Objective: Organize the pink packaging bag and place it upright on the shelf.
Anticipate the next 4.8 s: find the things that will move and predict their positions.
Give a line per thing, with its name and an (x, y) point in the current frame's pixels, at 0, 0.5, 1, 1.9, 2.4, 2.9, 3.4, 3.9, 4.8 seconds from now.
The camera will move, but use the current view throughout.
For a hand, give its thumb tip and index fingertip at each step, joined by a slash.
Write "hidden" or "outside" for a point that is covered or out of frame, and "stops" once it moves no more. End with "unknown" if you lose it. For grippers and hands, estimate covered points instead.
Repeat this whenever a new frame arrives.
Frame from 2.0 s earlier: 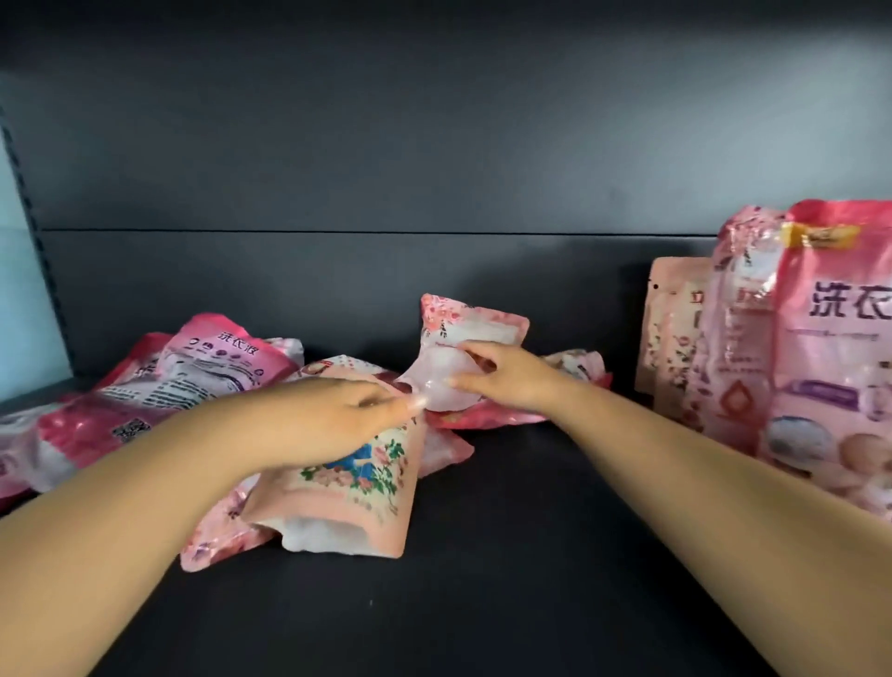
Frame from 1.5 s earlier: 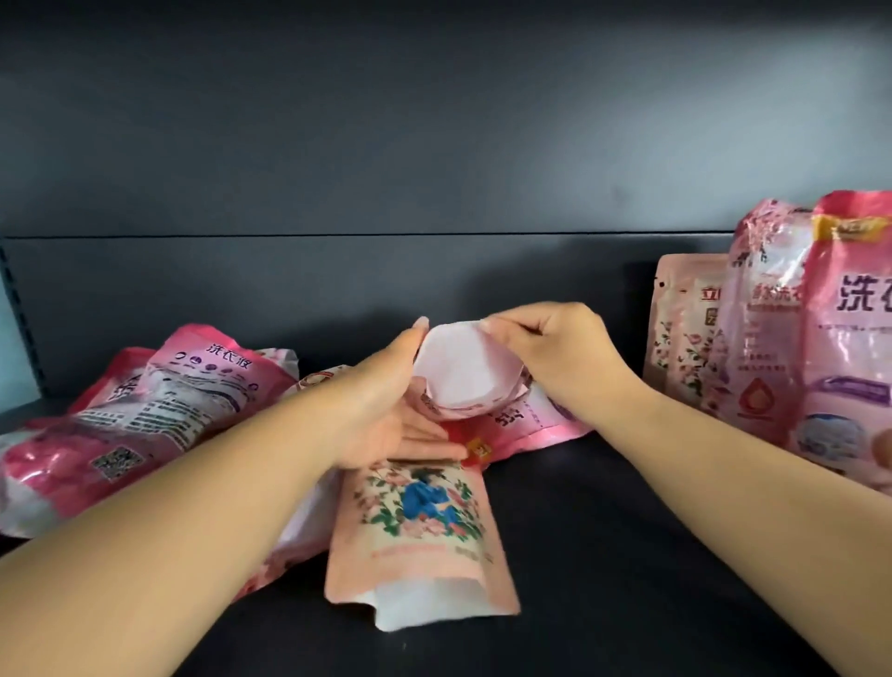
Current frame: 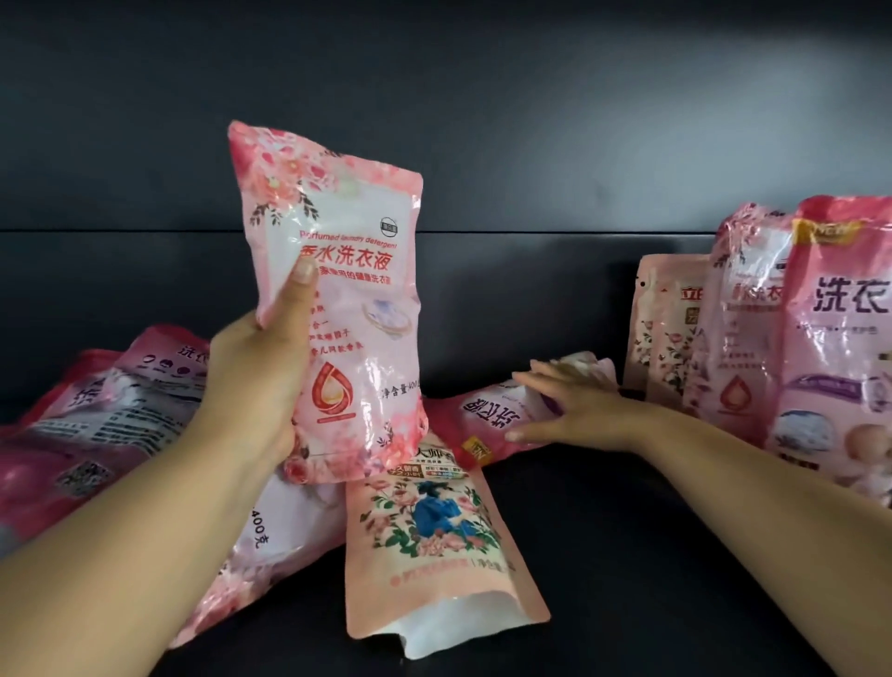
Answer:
light pink floral detergent pouch: (341, 307) (319, 304) (317, 307) (339, 370) (339, 370) (339, 370) (339, 370) (363, 404) (365, 350)
bright pink detergent pouch with baby picture: (519, 412) (545, 406) (557, 440) (521, 309) (582, 294) (546, 311) (551, 314) (538, 313) (548, 240)
left hand: (309, 248)/(328, 296) (279, 241)/(311, 300) (271, 235)/(304, 307) (545, 253)/(516, 296) (569, 266)/(570, 279) (548, 320)/(537, 320) (530, 301)/(509, 310) (441, 379)/(376, 358) (381, 320)/(382, 305)
right hand: (501, 434)/(504, 368) (477, 387)/(542, 415) (484, 399)/(525, 409) (559, 243)/(553, 256) (615, 209)/(613, 227) (572, 262)/(550, 291) (574, 286)/(561, 317) (542, 327)/(544, 330) (414, 380)/(390, 361)

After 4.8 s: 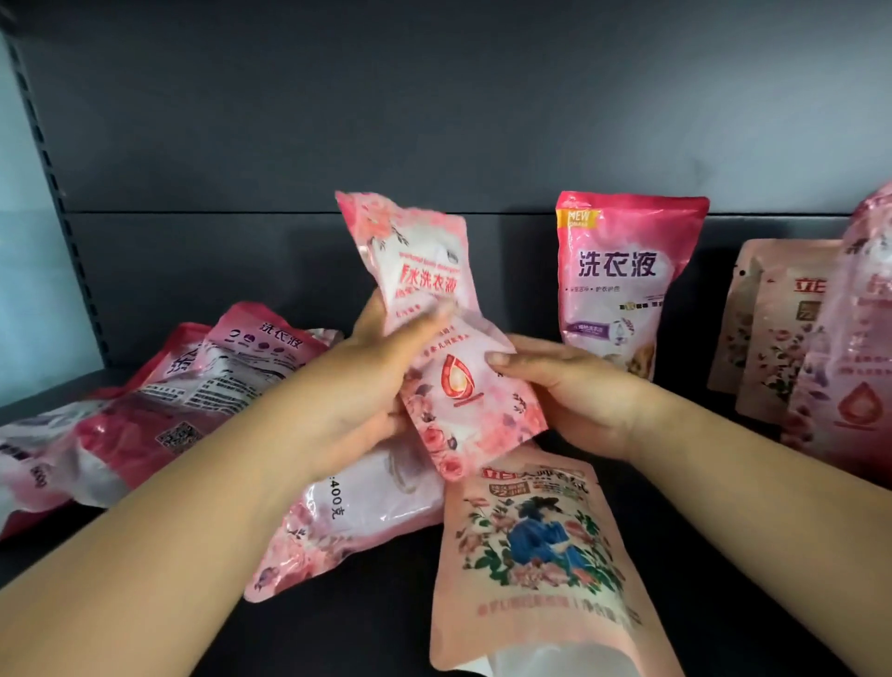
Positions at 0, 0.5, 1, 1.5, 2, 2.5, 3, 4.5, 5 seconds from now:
light pink floral detergent pouch: (439, 335) (505, 312) (638, 295) (679, 329) (675, 316) (640, 321) (644, 319) (655, 237) (655, 237)
peach pouch with woman illustration: (541, 558) (541, 558) (541, 558) (541, 558) (541, 558) (541, 558) (541, 558) outside (820, 440)
left hand: (460, 304)/(456, 289) (466, 233)/(487, 287) (577, 176)/(595, 206) (639, 242)/(643, 229) (625, 258)/(618, 264) (594, 291)/(578, 295) (593, 295)/(571, 294) unknown
right hand: (486, 368)/(459, 347) (550, 214)/(520, 249) (721, 168)/(676, 199) (756, 243)/(730, 250) (716, 251)/(713, 252) (687, 300)/(685, 295) (685, 296)/(690, 287) unknown

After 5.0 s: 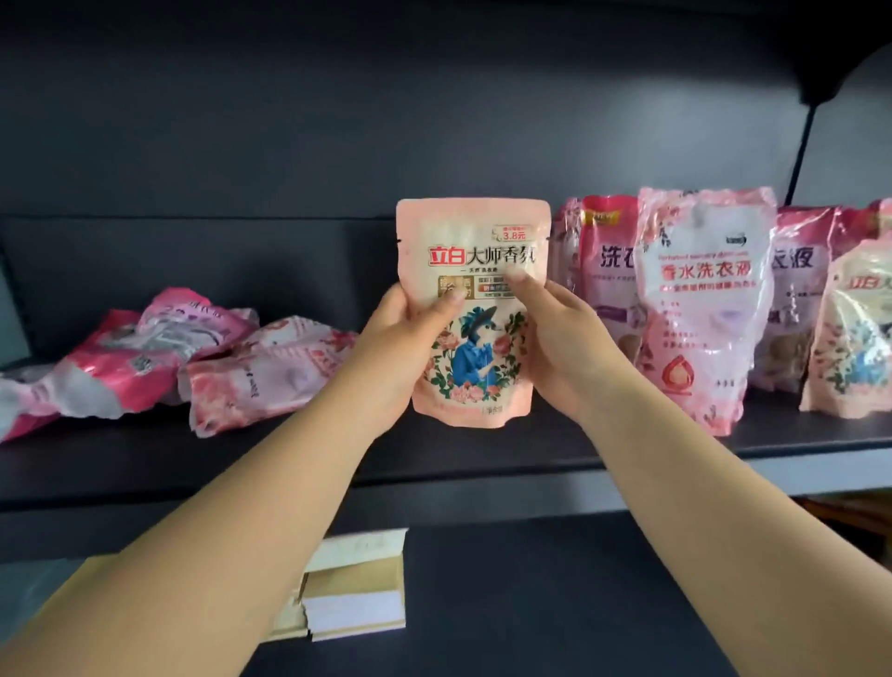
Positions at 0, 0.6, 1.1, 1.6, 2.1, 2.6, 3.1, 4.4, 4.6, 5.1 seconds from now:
light pink floral detergent pouch: (276, 380) (276, 380) (276, 380) (276, 380) (320, 371) (293, 421) (335, 482) (476, 234) (491, 251) (481, 297)
left hand: (472, 285)/(459, 277) (471, 292)/(459, 292) (459, 297)/(445, 300) (305, 422)/(300, 420) (107, 470)/(118, 475) (186, 449)/(205, 384) (292, 565)/(308, 492) (469, 301)/(452, 259) (493, 278)/(471, 253) (483, 329)/(472, 282)
right hand: (496, 271)/(474, 276) (482, 279)/(472, 292) (480, 285)/(479, 293) (397, 309)/(405, 294) (167, 395)/(229, 344) (279, 433)/(257, 403) (355, 545)/(349, 460) (481, 274)/(480, 275) (500, 265)/(501, 277) (489, 311)/(479, 315)

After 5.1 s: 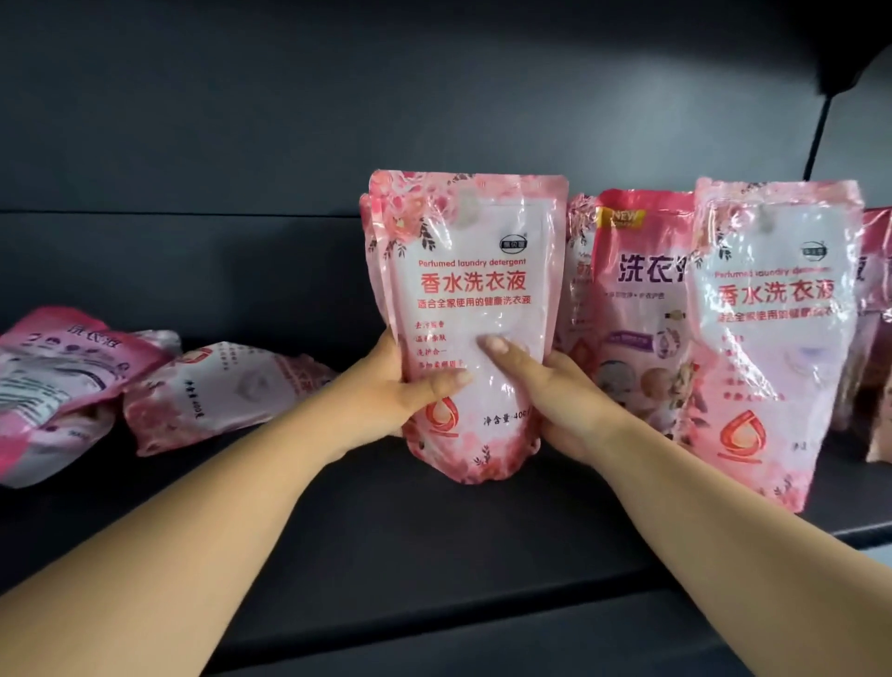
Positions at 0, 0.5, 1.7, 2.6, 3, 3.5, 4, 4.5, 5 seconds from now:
light pink floral detergent pouch: (470, 324) (466, 322) (461, 339) stops
light pink floral detergent pouch: (227, 394) (227, 394) (227, 394) (198, 412) (51, 586) outside outside outside outside
left hand: (476, 373)/(457, 304) (464, 407)/(453, 332) (30, 578)/(85, 520) outside outside/(1, 497) unknown
right hand: (482, 347)/(466, 345) (467, 344)/(463, 341) (262, 479)/(292, 482) (160, 423)/(178, 412) (21, 642)/outside unknown

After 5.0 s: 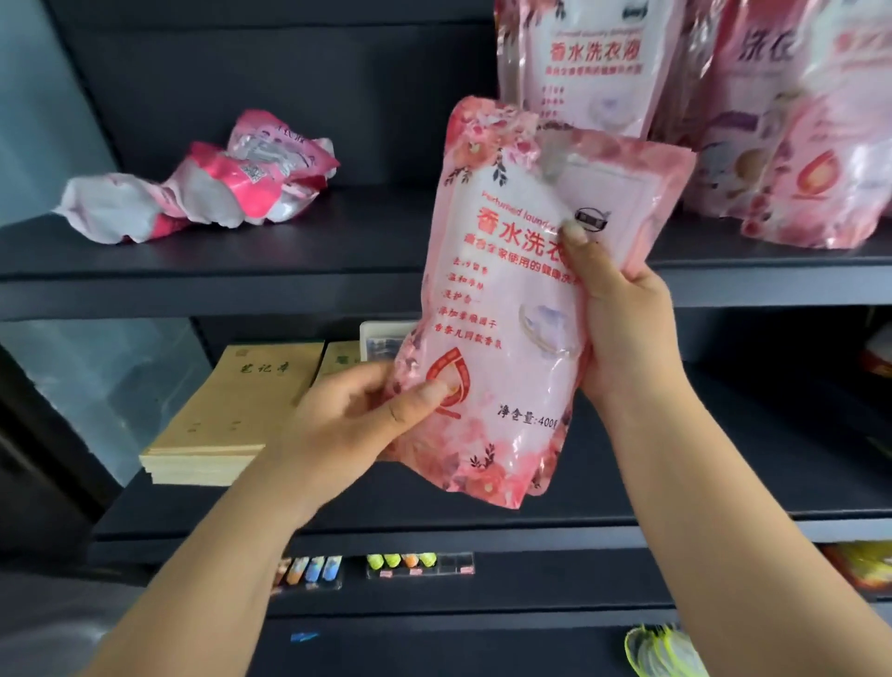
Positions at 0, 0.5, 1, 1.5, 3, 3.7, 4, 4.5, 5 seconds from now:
light pink floral detergent pouch: (523, 300) (527, 96) (547, 48) (542, 109) (647, 102) stops
bright pink detergent pouch with baby picture: (248, 170) (248, 170) (248, 170) (248, 170) (248, 170) (248, 170) (250, 177) (310, 161) (365, 152)
left hand: (455, 438)/(467, 390) (553, 202)/(498, 154) (552, 163)/(495, 132) (561, 182)/(500, 120) (643, 193)/(578, 128) (183, 182)/(179, 157) (174, 182)/(180, 166) (207, 108)/(292, 165) (337, 57)/(322, 39)
right hand: (554, 228)/(549, 237) (564, 143)/(516, 207) (605, 110)/(639, 220) (617, 106)/(540, 191) (700, 107)/(707, 114) (229, 150)/(265, 131) (195, 184)/(223, 156) (322, 95)/(306, 134) (435, 35)/(385, 118)

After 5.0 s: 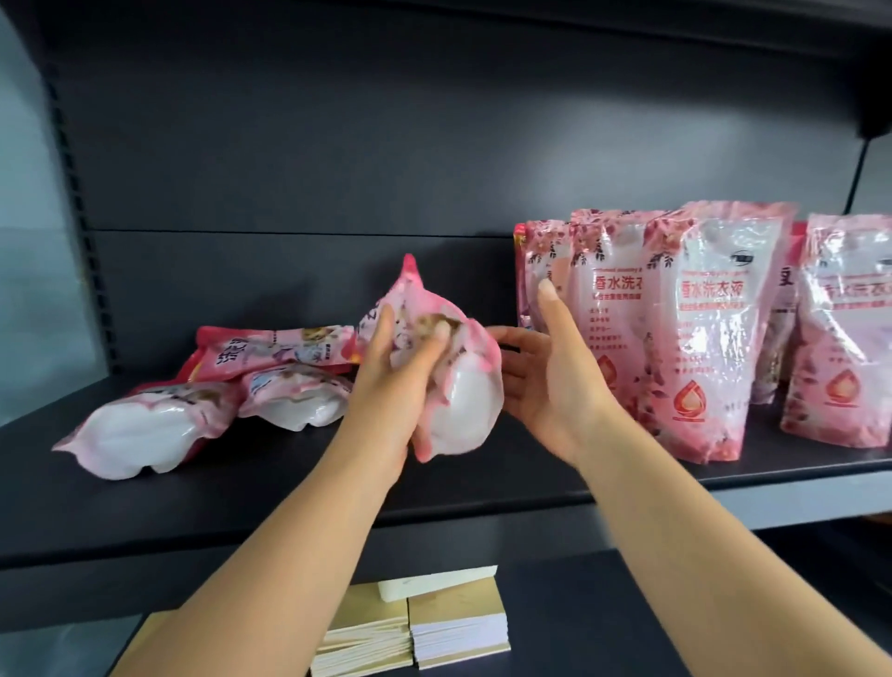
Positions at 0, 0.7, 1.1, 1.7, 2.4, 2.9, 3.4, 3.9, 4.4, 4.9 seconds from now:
bright pink detergent pouch with baby picture: (435, 363) (465, 372) (446, 315) (425, 329) (438, 332) (442, 333) (443, 320) (453, 331) (445, 318) (428, 324)
left hand: (450, 305)/(414, 276) (443, 338)/(448, 342) (422, 252)/(421, 255) (397, 278)/(407, 293) (399, 304)/(403, 306) (385, 282)/(397, 285) (374, 268)/(388, 303) (403, 309)/(400, 341) (369, 269)/(396, 284) (365, 289)/(382, 318)
right hand: (533, 285)/(465, 338) (480, 339)/(466, 319) (470, 230)/(475, 238) (462, 272)/(450, 293) (473, 285)/(472, 296) (497, 282)/(477, 308) (512, 250)/(518, 306) (504, 289)/(492, 329) (497, 260)/(498, 312) (485, 281)/(506, 329)

